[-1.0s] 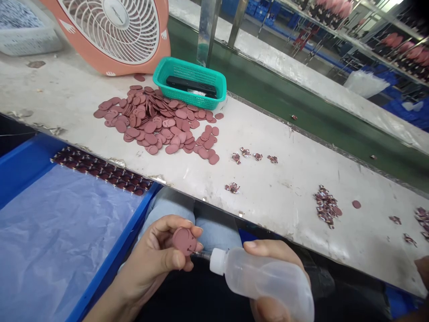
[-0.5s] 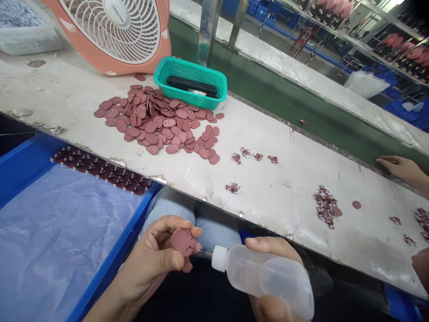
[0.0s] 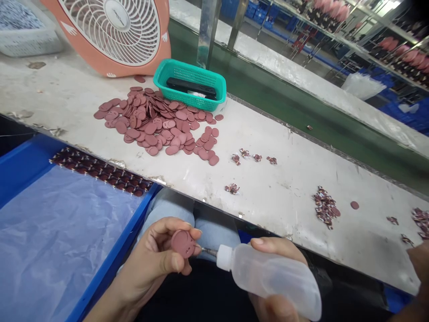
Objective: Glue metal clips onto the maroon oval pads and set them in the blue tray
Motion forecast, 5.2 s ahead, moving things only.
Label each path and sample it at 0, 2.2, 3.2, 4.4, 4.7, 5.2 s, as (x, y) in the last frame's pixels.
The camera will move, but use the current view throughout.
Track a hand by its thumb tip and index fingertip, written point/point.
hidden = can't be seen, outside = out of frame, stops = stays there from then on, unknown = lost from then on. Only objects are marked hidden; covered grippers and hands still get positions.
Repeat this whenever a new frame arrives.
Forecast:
translucent glue bottle: (271, 276) (209, 176) stops
maroon oval pad: (182, 243) (187, 228) (193, 244) (189, 240) (187, 241) (185, 250)
small metal clip: (235, 159) (249, 195) (201, 250) (195, 247) (191, 249) (188, 263)
left hand: (184, 261)/(184, 229) (191, 231)/(187, 212) (192, 250)/(197, 236) (190, 239)/(195, 231) (186, 244)/(193, 235) (183, 258)/(191, 242)
right hand: (276, 305)/(258, 245) (245, 195)/(238, 193) (208, 252)/(200, 244) (204, 246)/(193, 243) (206, 246)/(193, 243) (206, 257)/(190, 255)

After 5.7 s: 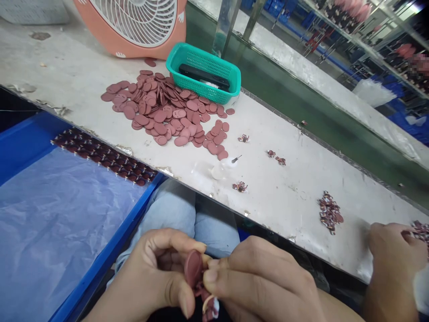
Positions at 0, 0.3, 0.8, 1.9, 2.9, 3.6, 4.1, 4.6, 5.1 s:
translucent glue bottle: (220, 170) (220, 170) (220, 170) (220, 170) (220, 170) (222, 177) (216, 213) (236, 219) hidden
maroon oval pad: (194, 270) (191, 243) (190, 236) (185, 213) (134, 187) hidden hidden hidden hidden
small metal clip: (209, 305) (203, 259) (198, 248) (188, 223) (135, 189) hidden hidden hidden hidden
maroon oval pad: hidden hidden hidden hidden hidden (165, 157) (202, 234) (186, 216) (194, 226)
left hand: (206, 311)/(198, 250) (197, 259)/(198, 234) (195, 244)/(195, 228) (162, 223)/(180, 207) (145, 187)/(142, 187) (172, 179)/(172, 161) (194, 240)/(199, 241) (184, 216)/(185, 204) (188, 223)/(197, 208)

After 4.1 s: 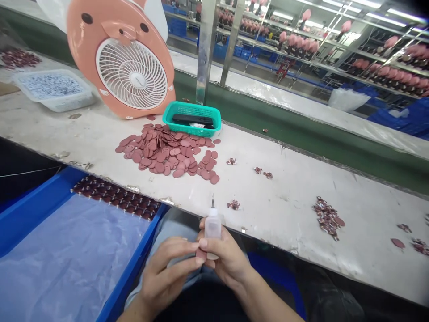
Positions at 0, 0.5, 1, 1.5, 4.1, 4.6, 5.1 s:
translucent glue bottle: (213, 233) (233, 237) hidden hidden (214, 189) stops
maroon oval pad: (202, 253) (186, 238) (192, 244) (192, 246) hidden hidden (194, 237)
small metal clip: hidden hidden hidden hidden hidden (262, 119) (233, 218)
left hand: (197, 262)/(199, 259) (184, 237)/(185, 228) (187, 241)/(195, 229) (187, 246)/(195, 232) unknown
right hand: (197, 238)/(199, 228) (229, 244)/(232, 224) unknown

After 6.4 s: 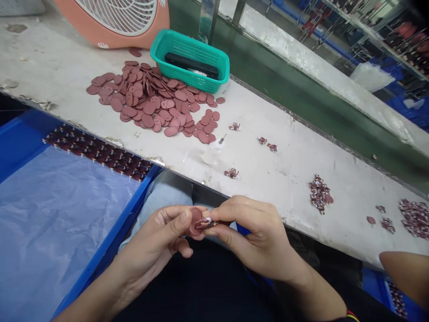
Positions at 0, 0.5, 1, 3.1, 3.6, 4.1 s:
maroon oval pad: (196, 222) (195, 225) (198, 234) hidden (188, 213) (179, 213)
small metal clip: (205, 223) (203, 237) (206, 253) hidden (192, 219) (180, 214)
left hand: (198, 212)/(202, 228) (196, 217)/(205, 220) (193, 229)/(205, 226) unknown
right hand: (209, 231)/(203, 223) (208, 239)/(200, 230) (209, 242)/(195, 237) (228, 191)/(231, 172) (198, 220)/(187, 217) (182, 223)/(176, 200)

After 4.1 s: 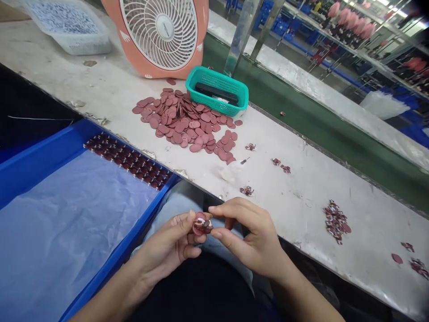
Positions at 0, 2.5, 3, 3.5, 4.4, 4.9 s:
translucent glue bottle: (231, 171) (231, 171) (237, 176) (230, 204) (246, 215) (293, 237)
maroon oval pad: (200, 224) (78, 149) (83, 152) stops
small metal clip: (204, 224) hidden (78, 151) stops
maroon oval pad: hidden hidden hidden (205, 209) (220, 226) (205, 211)
left hand: (198, 215)/(204, 220) (80, 123)/(77, 120) (142, 158)/(145, 141) (202, 202)/(206, 199) (221, 232)/(222, 215) (205, 206)/(207, 196)

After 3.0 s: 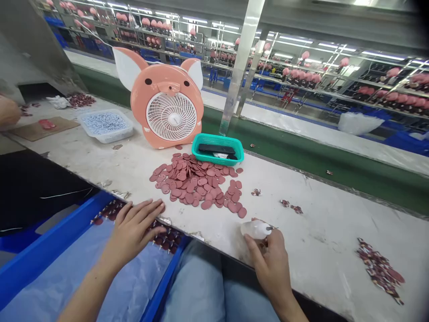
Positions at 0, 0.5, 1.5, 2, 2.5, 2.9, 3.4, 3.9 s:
translucent glue bottle: (255, 232) (258, 274) (278, 286) (340, 315) outside outside outside outside
maroon oval pad: hidden (234, 285) (253, 307) (236, 291) (243, 310) (245, 308) (246, 309) (247, 312)
left hand: (162, 225)/(165, 207) (230, 278)/(231, 270) (256, 314)/(253, 290) (237, 287)/(233, 267) (245, 313)/(240, 287) (245, 313)/(242, 288) stops
right hand: (249, 236)/(253, 225) (238, 288)/(243, 268) (261, 295)/(257, 276) outside/(317, 286) outside/(305, 318) outside/(296, 319) unknown

